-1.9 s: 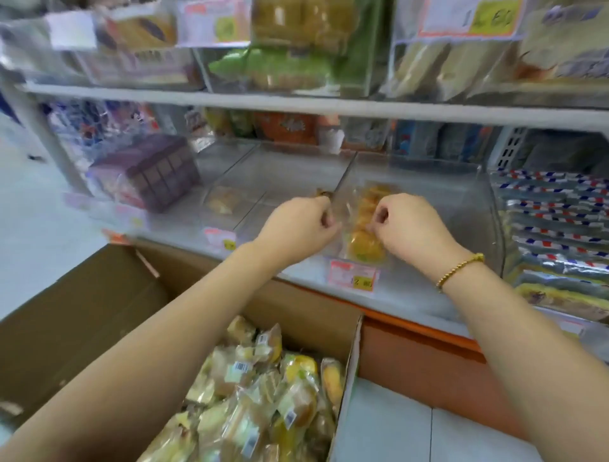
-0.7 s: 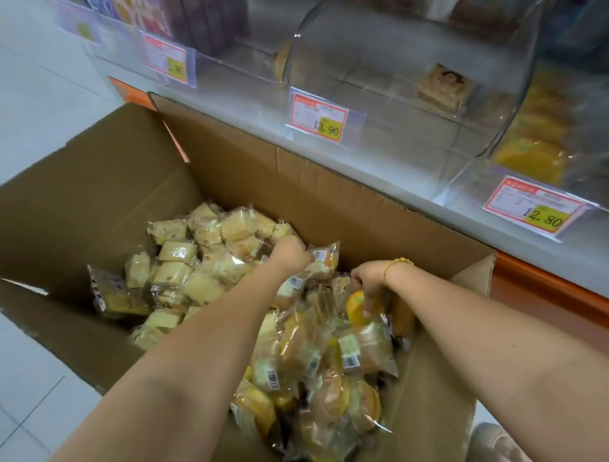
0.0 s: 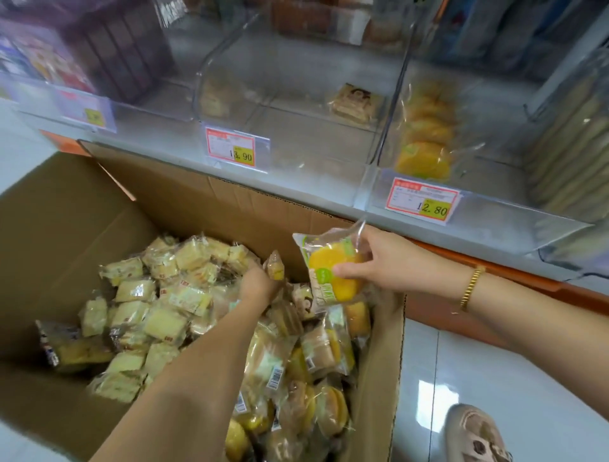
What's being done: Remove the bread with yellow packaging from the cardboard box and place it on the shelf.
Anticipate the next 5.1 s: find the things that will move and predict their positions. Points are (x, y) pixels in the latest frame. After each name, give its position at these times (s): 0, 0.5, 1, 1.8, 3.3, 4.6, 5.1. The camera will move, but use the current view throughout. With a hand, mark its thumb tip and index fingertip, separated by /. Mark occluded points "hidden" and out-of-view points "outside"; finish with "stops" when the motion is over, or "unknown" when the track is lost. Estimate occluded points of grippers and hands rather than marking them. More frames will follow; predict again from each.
wrapped round yellow bread: (333, 270) (416, 296) (429, 289) (448, 253) (440, 178) (426, 173) (426, 173)
wrapped round yellow bread: (274, 268) (285, 274) (266, 271) (330, 229) (365, 139) (537, 84) (488, 111)
left hand: (282, 280)/(261, 273) (296, 291)/(268, 268) (259, 286)/(250, 289) (322, 265)/(318, 232) (367, 159)/(351, 134) (395, 125)/(394, 121) (397, 137)/(394, 109)
right hand: (326, 271)/(340, 256) (416, 292)/(405, 276) (443, 291)/(413, 267) (447, 283)/(430, 229) (456, 182)/(483, 170) (560, 61)/(571, 64) (521, 94)/(528, 100)

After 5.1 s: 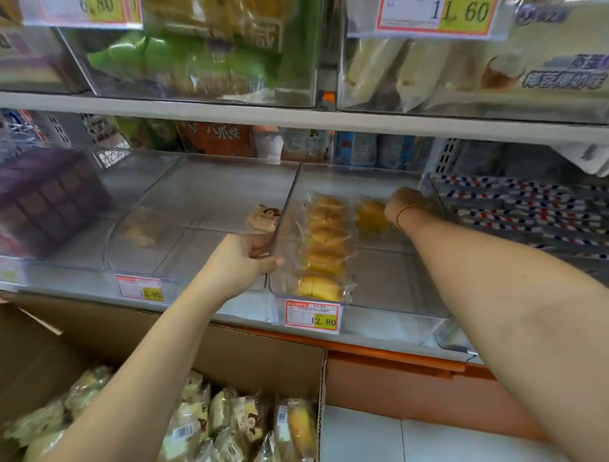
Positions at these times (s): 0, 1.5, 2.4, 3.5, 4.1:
wrapped round yellow bread: hidden outside outside outside (202, 433)
wrapped round yellow bread: hidden outside outside outside (143, 426)
left hand: (284, 262)/(282, 236) outside outside outside (125, 451)/(144, 440)
right hand: (389, 204)/(398, 205) outside/(261, 447) outside outside (195, 447)/(215, 398)

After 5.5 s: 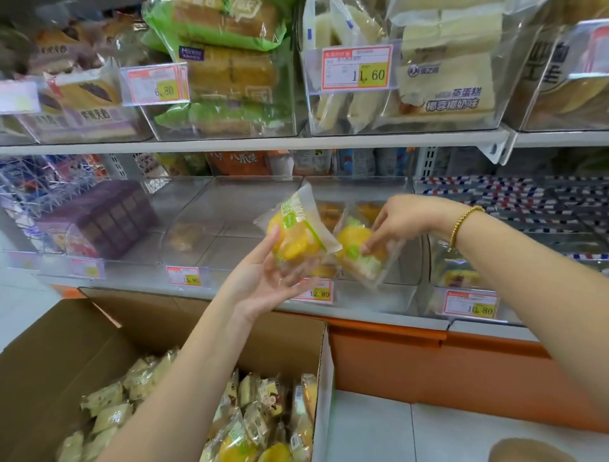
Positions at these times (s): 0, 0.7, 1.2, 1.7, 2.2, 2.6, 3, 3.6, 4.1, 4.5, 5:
wrapped round yellow bread: (360, 247) (366, 230) stops
wrapped round yellow bread: (296, 236) (276, 255) (368, 221) (379, 214) (375, 244) stops
wrapped round yellow bread: (275, 454) (275, 454) (275, 454) (275, 454) (275, 454) (275, 454) (275, 454) (275, 454) (275, 454) outside (262, 455)
left hand: (285, 229)/(306, 239) (275, 251)/(282, 256) (364, 243)/(363, 202) (370, 230)/(378, 199) (370, 244)/(377, 221) (371, 246)/(375, 225) (351, 219)/(347, 221) (167, 417)/(163, 419) (229, 446)/(215, 440) (233, 452)/(221, 432) (221, 451)/(214, 428)
right hand: (356, 253)/(377, 246) (382, 221)/(382, 204) (380, 183)/(384, 191) (405, 204)/(404, 197) (411, 191)/(408, 189) (408, 193)/(407, 194) (385, 202)/(390, 210) (248, 352)/(247, 362) (281, 451)/(281, 438) outside/(269, 449) (263, 457)/(256, 433)

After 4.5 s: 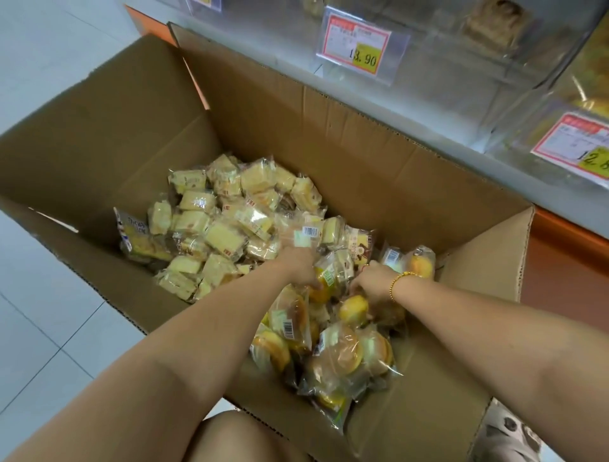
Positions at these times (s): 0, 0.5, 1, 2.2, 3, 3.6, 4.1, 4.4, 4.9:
wrapped round yellow bread: (326, 278) (313, 276) (402, 180) outside outside outside outside outside outside
wrapped round yellow bread: (354, 309) (353, 299) (548, 185) outside outside outside outside outside outside
left hand: (324, 284)/(309, 261) (316, 280)/(304, 255) (401, 189)/(377, 159) outside outside outside outside outside outside
right hand: (366, 316)/(349, 292) (361, 304)/(350, 279) (598, 206)/outside outside outside outside outside outside outside

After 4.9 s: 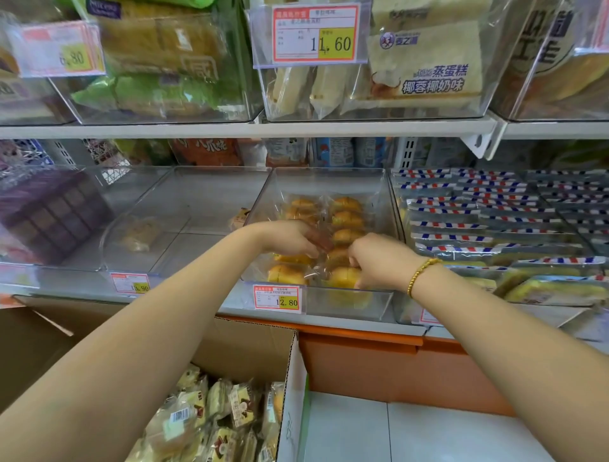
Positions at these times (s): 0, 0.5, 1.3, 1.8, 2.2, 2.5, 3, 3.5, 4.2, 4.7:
wrapped round yellow bread: outside outside outside outside outside outside outside (191, 457) (237, 303) (356, 218)
wrapped round yellow bread: outside outside outside outside outside outside outside outside (127, 309) (273, 208)
left hand: (316, 255)/(333, 248) (309, 270)/(334, 256) (119, 456)/outside outside outside outside outside outside (116, 334)/(101, 305) (271, 217)/(257, 196)
right hand: (354, 281)/(357, 271) (351, 281)/(338, 281) (204, 417)/(206, 417) outside outside outside outside/(215, 449) (201, 440)/(207, 420) (264, 291)/(273, 291) (382, 209)/(390, 222)

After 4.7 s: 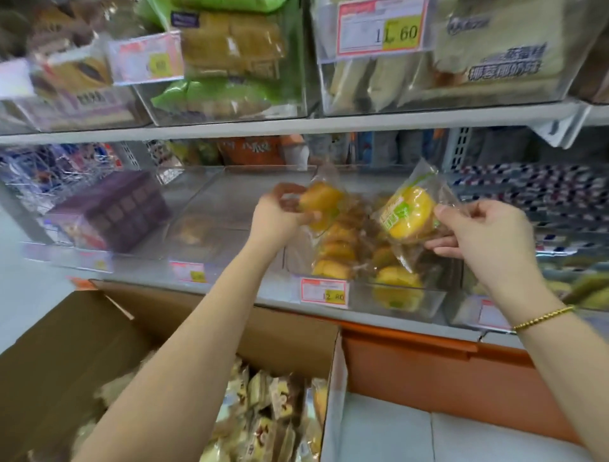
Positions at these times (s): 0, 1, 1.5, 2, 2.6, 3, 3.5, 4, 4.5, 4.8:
wrapped round yellow bread: (409, 212) (375, 202) (359, 205) (347, 171) (338, 177) (342, 180) (336, 184) (312, 210) hidden hidden
wrapped round yellow bread: (322, 203) (349, 178) (345, 173) (345, 173) (345, 173) (345, 173) (345, 173) (345, 173) hidden hidden
left hand: (319, 212)/(306, 191) (343, 190)/(347, 183) (360, 229)/(364, 205) (334, 185)/(312, 164) (351, 186)/(344, 203) (359, 189)/(356, 194) (357, 197)/(348, 204) (214, 299)/(195, 328) outside outside
right hand: (437, 203)/(446, 217) (400, 211)/(399, 214) (364, 195)/(372, 185) (350, 184)/(360, 183) (348, 199)/(353, 163) (354, 195)/(365, 161) (349, 202)/(381, 142) (265, 290)/(283, 289) outside outside

